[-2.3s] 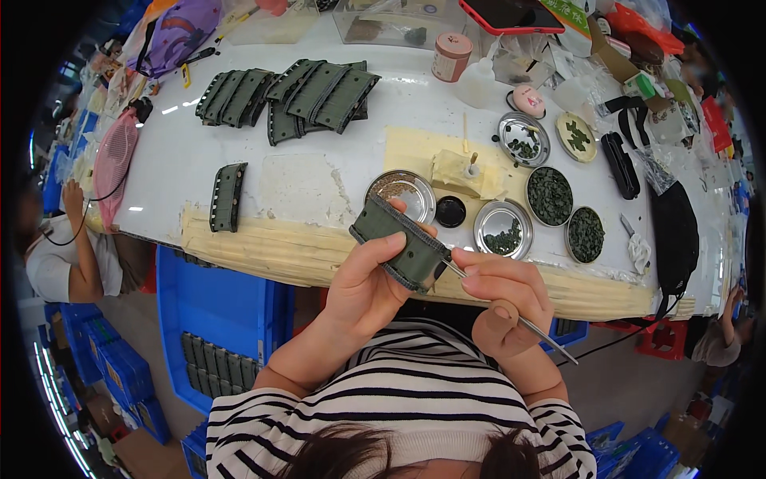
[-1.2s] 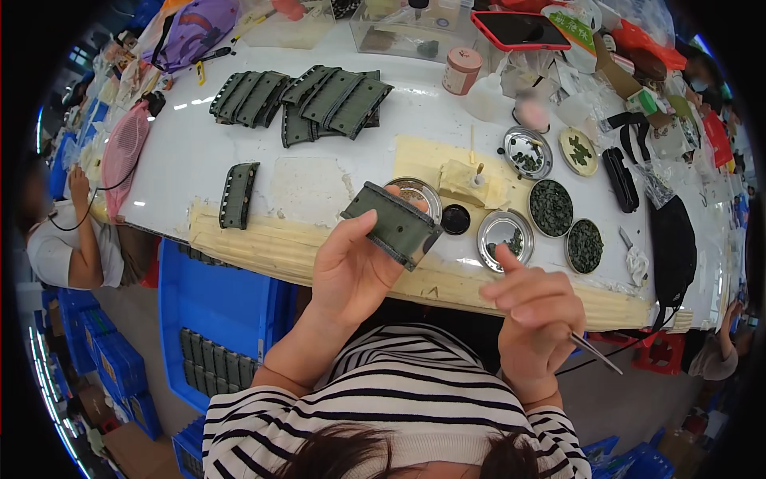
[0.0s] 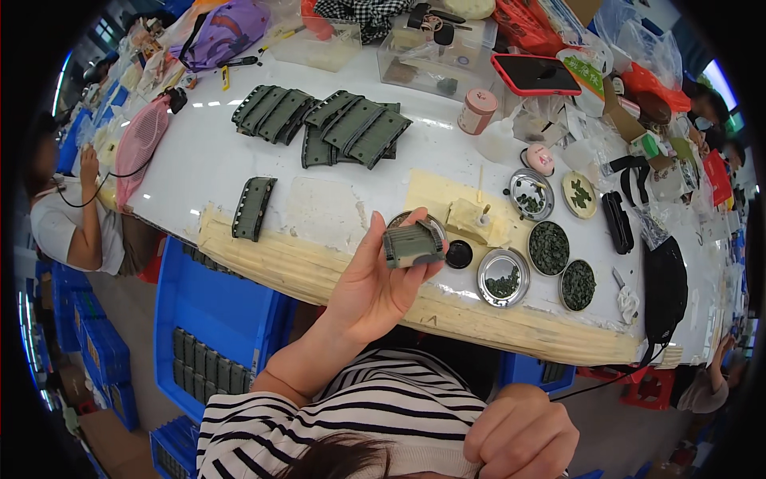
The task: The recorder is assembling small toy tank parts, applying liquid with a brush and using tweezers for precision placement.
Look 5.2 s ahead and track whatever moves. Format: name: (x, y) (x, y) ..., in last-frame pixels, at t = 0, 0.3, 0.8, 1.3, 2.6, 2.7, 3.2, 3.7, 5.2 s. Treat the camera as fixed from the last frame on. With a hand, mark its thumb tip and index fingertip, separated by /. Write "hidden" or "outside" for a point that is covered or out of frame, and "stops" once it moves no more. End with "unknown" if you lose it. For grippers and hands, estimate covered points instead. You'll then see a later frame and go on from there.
curved green toy tank hull part: (414, 244) (410, 252) (420, 264) (420, 269) (415, 272) (415, 272) (406, 254) (403, 238) (403, 281)
metal tweezers: (547, 368) (544, 368) (507, 346) (503, 346) (499, 350) (499, 350) (535, 349) (495, 355) (486, 281)
left hand: (371, 217)/(420, 207) (397, 256)/(409, 198) (409, 260)/(426, 220) (411, 267)/(428, 224) (408, 272)/(413, 223) (409, 272)/(413, 223) (362, 224)/(411, 208) (346, 212)/(416, 218) (394, 246)/(417, 262)
right hand: outside (577, 390)/(504, 352) (459, 336)/(479, 307) (452, 337)/(469, 307) (467, 319)/(468, 308) (467, 320)/(468, 307) (512, 362)/(508, 319) (444, 352)/(463, 318) (443, 275)/(440, 261)

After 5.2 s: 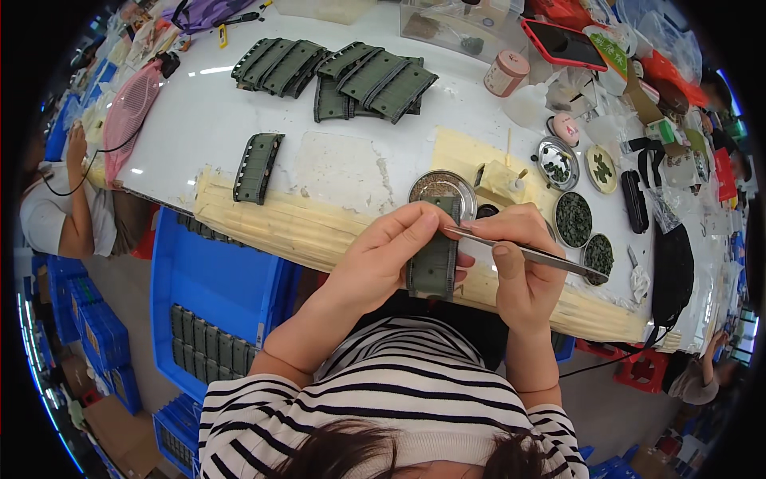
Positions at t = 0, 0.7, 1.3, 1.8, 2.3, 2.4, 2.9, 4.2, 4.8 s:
curved green toy tank hull part: (433, 249) (436, 249) (435, 249) (436, 249) (422, 220) (418, 220) (406, 219) (424, 220) (429, 222)
metal tweezers: (527, 253) (487, 317) (483, 318) (485, 320) (549, 244) (545, 244) (537, 246) (529, 292) (521, 316)
left hand: (424, 210)/(448, 228) (437, 221)/(453, 237) (443, 227)/(446, 249) (445, 228)/(444, 252) (423, 223)/(422, 171) (419, 224)/(418, 174) (403, 215)/(410, 177) (411, 209)/(427, 184) (413, 215)/(428, 179)
right hand: (481, 243)/(479, 229) (459, 288)/(460, 267) (466, 287)/(460, 272) (458, 284)/(459, 268) (524, 232)/(516, 225) (519, 230)/(514, 223) (512, 230)/(509, 223) (494, 275)/(486, 260) (478, 297)/(482, 276)

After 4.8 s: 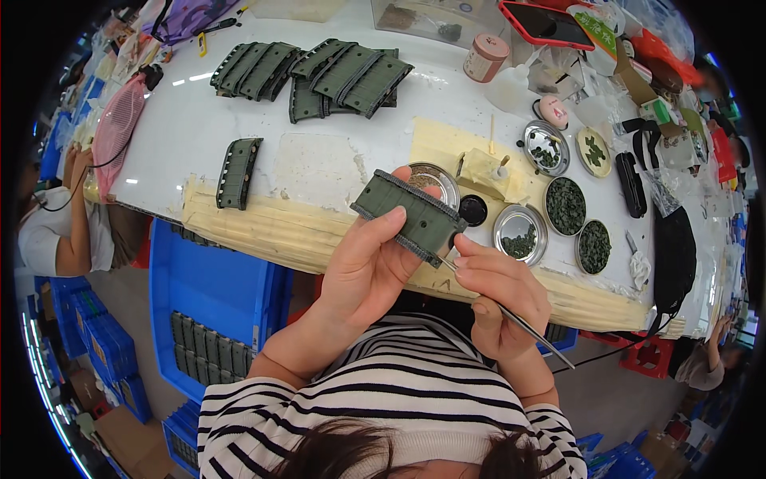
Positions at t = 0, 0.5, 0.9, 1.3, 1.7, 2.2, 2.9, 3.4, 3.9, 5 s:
curved green toy tank hull part: (408, 217) (414, 220) (415, 220) (417, 219) (418, 216) (419, 217) (427, 173) (428, 173) (479, 281) (466, 264)
metal tweezers: (506, 313) (504, 324) (499, 326) (497, 326) (496, 322) (494, 323) (543, 320) (539, 313) (549, 307) (567, 216)
left hand: (390, 211)/(407, 172) (393, 212)/(412, 174) (392, 211)/(414, 178) (397, 211)/(419, 178) (394, 205)/(420, 173) (396, 206)/(422, 174) (358, 148)/(433, 165) (363, 149)/(438, 167) (407, 248)/(480, 219) (466, 283)/(476, 237)
right hand: (459, 294)/(462, 271) (454, 303)/(462, 276) (451, 305)/(458, 276) (444, 308)/(456, 278) (446, 318)/(460, 277) (445, 311)/(457, 278) (530, 335)/(518, 281) (517, 330)/(514, 281) (471, 317)/(536, 295) (571, 203)/(577, 200)

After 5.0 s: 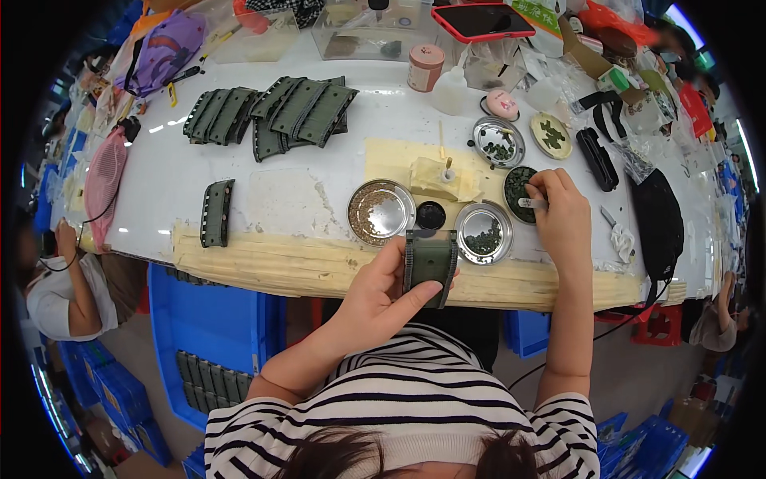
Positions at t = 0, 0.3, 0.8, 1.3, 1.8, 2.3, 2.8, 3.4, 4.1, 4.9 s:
metal tweezers: (533, 204) (537, 208) (562, 254) (537, 269) (547, 280) (531, 295) (533, 286) (517, 296) (519, 300) (582, 251)
left hand: (433, 286)/(436, 240) (429, 288)/(433, 242) (429, 286)/(432, 242) (438, 290)/(443, 248) (429, 285)/(432, 243) (431, 293)/(437, 255) (431, 298)/(439, 263) (440, 294)/(440, 262) (436, 293)/(439, 254) (445, 288)/(447, 247)
right hand: (535, 190)/(540, 186) (535, 192)/(543, 190) (513, 236)/(517, 222) (484, 254)/(486, 242) (494, 254)/(493, 242) (483, 260)/(484, 246) (480, 258)/(482, 246) (477, 255)/(480, 241) (479, 263)/(475, 240) (569, 240)/(573, 230)

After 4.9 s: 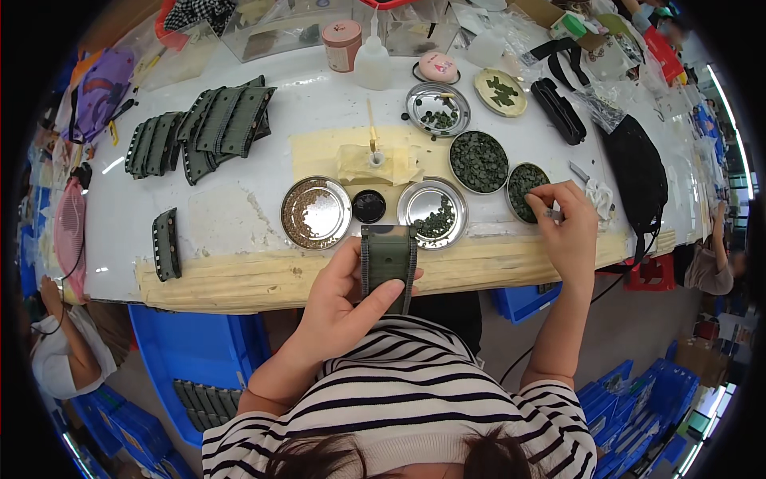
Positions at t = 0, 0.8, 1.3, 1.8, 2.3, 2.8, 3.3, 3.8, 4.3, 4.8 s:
curved green toy tank hull part: (388, 267) (386, 271) (391, 270) (391, 279) (390, 277) (387, 271) (389, 275) (374, 265) (353, 257) (342, 263)
metal tweezers: (554, 216) (569, 215) (542, 268) (482, 303) (440, 322) (449, 322) (447, 328) (505, 230) (427, 160) (416, 161)
left hand: (396, 285)/(393, 238) (393, 288)/(395, 247) (395, 290)/(395, 243) (397, 291)/(393, 234) (386, 295)/(385, 226) (384, 288)/(385, 221) (385, 289)/(384, 226) (377, 282)/(372, 240) (364, 272)/(362, 223) (324, 251)/(360, 206)
right hand: (538, 204)/(541, 193) (548, 195)/(553, 191) (495, 229)/(492, 214) (417, 259)/(421, 243) (415, 270)/(409, 244) (411, 266)/(405, 242) (402, 271)/(400, 249) (443, 187)/(443, 165) (396, 153)/(397, 134) (393, 151)/(389, 140)

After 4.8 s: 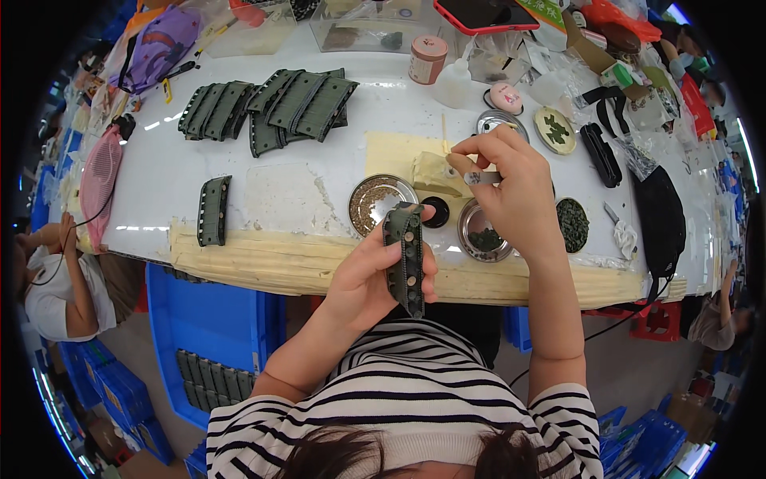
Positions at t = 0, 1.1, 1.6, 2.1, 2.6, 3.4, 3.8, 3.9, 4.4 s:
curved green toy tank hull part: (405, 259) hidden (411, 264) (417, 249) (419, 250) (397, 252) (390, 261) (388, 262) (389, 268)
metal tweezers: (483, 178) (546, 221) (547, 203) (552, 236) (524, 241) (482, 188) (503, 250) (507, 268) (496, 278)
thin wooden-handled applicator brush: (451, 160) (468, 197) (490, 162) (486, 198) (455, 214) (456, 158) stops
right hand: (464, 165)/(463, 155) (487, 184)/(480, 185) (505, 157)/(509, 159) (504, 184)/(496, 185) (469, 204)/(469, 204) (467, 159)/(476, 154) (487, 265)/(487, 223) (465, 291)/(481, 237) (450, 285)/(458, 247)

